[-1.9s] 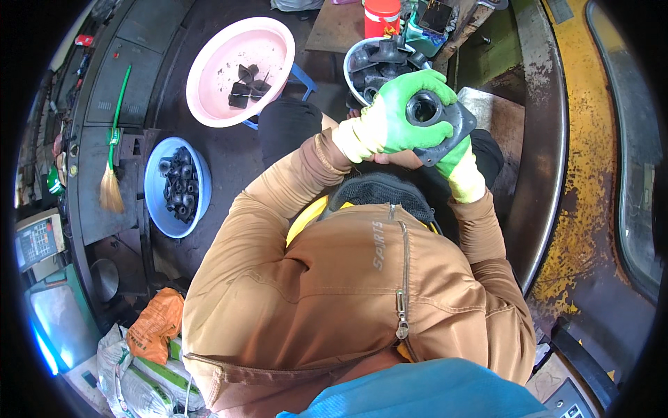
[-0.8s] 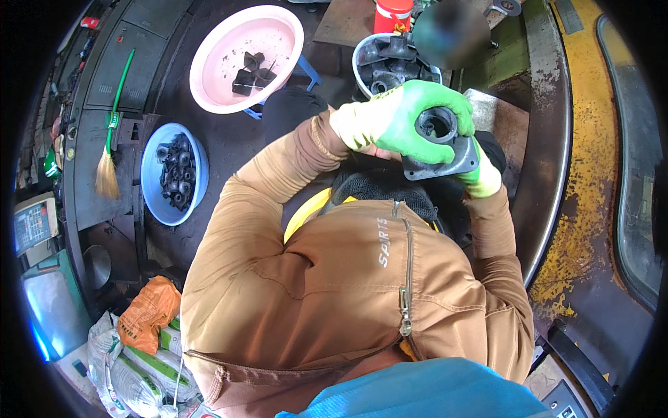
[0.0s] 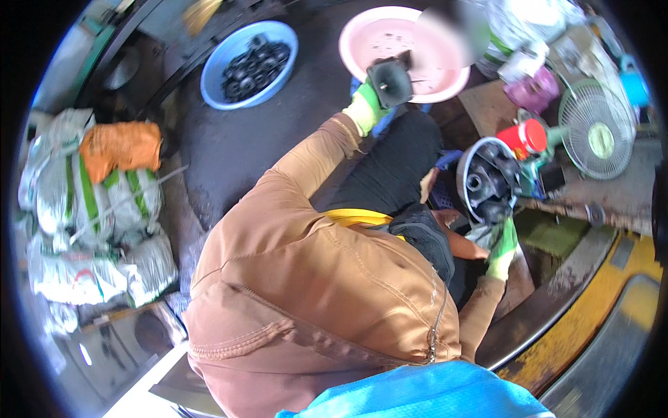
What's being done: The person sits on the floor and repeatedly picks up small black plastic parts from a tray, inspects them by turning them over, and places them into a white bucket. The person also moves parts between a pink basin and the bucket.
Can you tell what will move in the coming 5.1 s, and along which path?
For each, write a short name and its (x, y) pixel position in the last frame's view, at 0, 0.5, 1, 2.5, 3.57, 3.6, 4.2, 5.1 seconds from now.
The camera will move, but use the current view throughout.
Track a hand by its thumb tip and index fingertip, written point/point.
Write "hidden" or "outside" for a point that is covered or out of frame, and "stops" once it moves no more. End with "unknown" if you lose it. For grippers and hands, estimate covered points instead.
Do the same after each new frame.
small trimming knife: (497, 234) (503, 247) (497, 253) hidden hidden hidden hidden hidden
left hand: (397, 105)/(395, 85) (311, 38)/(315, 33) (472, 193)/(481, 176) (501, 253)/(523, 236) (501, 259)/(525, 243) (501, 259)/(525, 244) (484, 248)/(514, 247) (496, 257)/(524, 237)
right hand: (508, 221)/(502, 216) (526, 236)/(516, 230) (514, 240)/(508, 237) (490, 236)/(504, 213) (473, 238)/(508, 217) (471, 239)/(505, 216) (463, 258)/(496, 219) (473, 239)/(502, 218)

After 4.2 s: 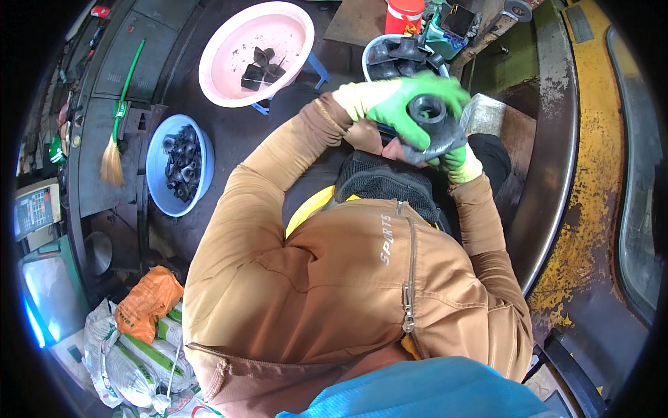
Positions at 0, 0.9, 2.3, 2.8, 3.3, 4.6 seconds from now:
black plastic horn part: (430, 123) (437, 114) (423, 141) (234, 126) hidden hidden
small trimming knife: hidden hidden hidden (445, 106) (466, 110) hidden
left hand: (423, 140)/(453, 111) (442, 137)/(453, 94) (417, 156)/(445, 132) (243, 124)/(232, 120) (191, 90)/(199, 77) (443, 105)/(440, 76)
right hand: (418, 164)/(420, 103) (409, 141)/(416, 98) (433, 131)/(413, 118) (435, 94)/(437, 91) (467, 89)/(466, 93) (420, 106)/(431, 89)

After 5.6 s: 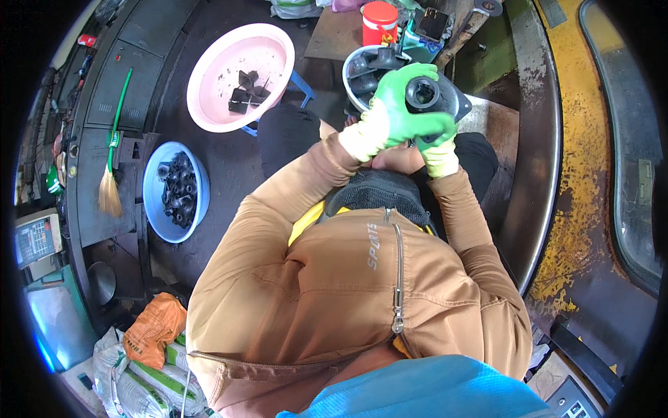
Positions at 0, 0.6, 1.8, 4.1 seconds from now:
black plastic horn part: (432, 102) (428, 102) (414, 131) hidden
left hand: (439, 122)/(436, 79) (437, 106)/(426, 82) (402, 153)/(440, 134) (311, 99)/(314, 68)
right hand: (406, 113)/(421, 87) (416, 109)/(430, 85) (402, 157)/(394, 109) (392, 74)/(386, 60)

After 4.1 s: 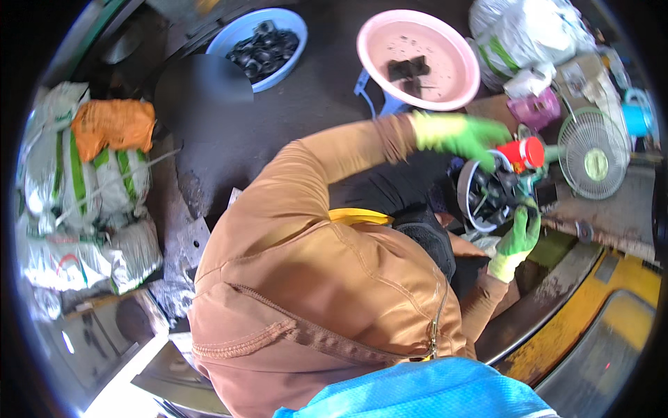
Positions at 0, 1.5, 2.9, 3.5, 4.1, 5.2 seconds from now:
black plastic horn part with sprue: hidden hidden hidden (443, 74) (459, 90) (459, 90)
small trimming knife: hidden (554, 176) hidden (421, 55) (457, 74) hidden
yellow sliding machine door with window: (590, 340) (590, 340) (590, 340) (624, 304) (616, 314) (585, 400)
left hand: (482, 167)/(502, 154) (549, 194)/(547, 193) (581, 291)/(588, 296) (431, 76)/(430, 76) (458, 99)/(462, 98) (454, 168)/(452, 175)
right hand: (521, 211)/(525, 200) (579, 407)/(581, 397) unknown

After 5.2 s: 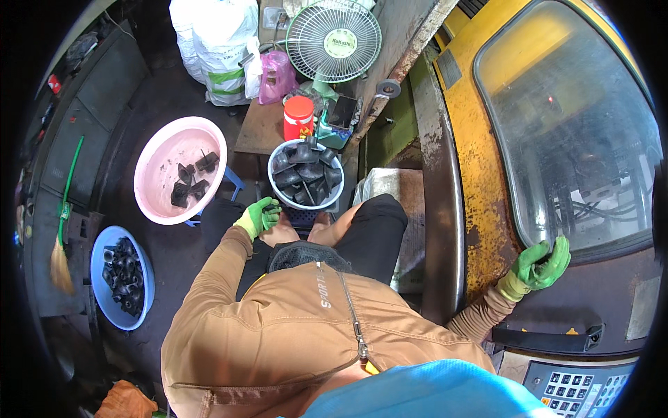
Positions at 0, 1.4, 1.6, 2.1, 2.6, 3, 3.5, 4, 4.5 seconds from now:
left hand: (270, 198)/(275, 203) (268, 205)/(271, 211) (269, 206)/(271, 211) (269, 206)/(272, 211) (269, 206)/(272, 211) (269, 207)/(272, 212) (314, 206)/(315, 209) (314, 157)/(296, 147) (317, 154)/(299, 134)
right hand: (551, 246)/(562, 239) (550, 242)/(559, 236) (550, 241)/(559, 235) (551, 242)/(559, 235) (550, 241)/(558, 235) (549, 243)/(557, 235) (420, 197)/(420, 183) (366, 187)/(353, 187) (355, 190)/(348, 187)

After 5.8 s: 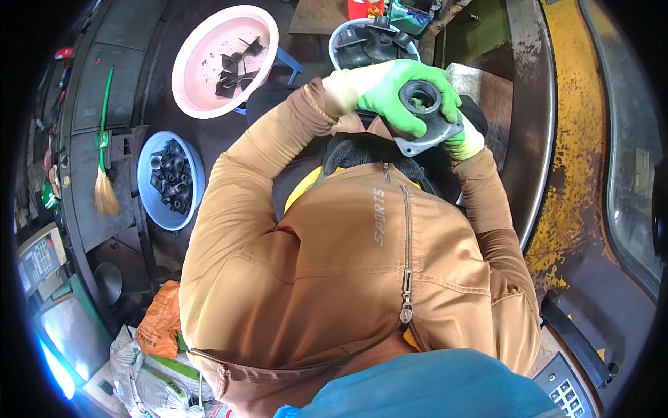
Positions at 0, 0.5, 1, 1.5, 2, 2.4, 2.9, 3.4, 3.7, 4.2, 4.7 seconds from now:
black plastic horn part: (426, 112) (440, 83) (423, 115) (439, 82) (430, 94) (440, 69) (439, 95) (295, 12) (215, 122) hidden hidden
small trimming knife: hidden hidden hidden hidden hidden hidden hidden (426, 67) (426, 95) (438, 97) (459, 130)
left hand: (418, 132)/(448, 111) (443, 96)/(450, 60) (421, 131)/(446, 114) (448, 99)/(453, 63) (433, 112)/(449, 84) (459, 82)/(443, 42) (442, 117)/(454, 85) (321, 15)/(320, 2) (216, 123)/(216, 120) (169, 121)/(168, 112) (357, 42)/(357, 38)
right hand: (410, 121)/(407, 86) (410, 83)/(415, 62) (423, 120)/(410, 91) (428, 68)/(425, 48) (410, 113)/(410, 71) (427, 67)/(437, 47) (417, 110)/(409, 79) (422, 50)/(399, 62) (418, 73)/(415, 82) (434, 67)/(423, 75) (467, 102)/(451, 102)

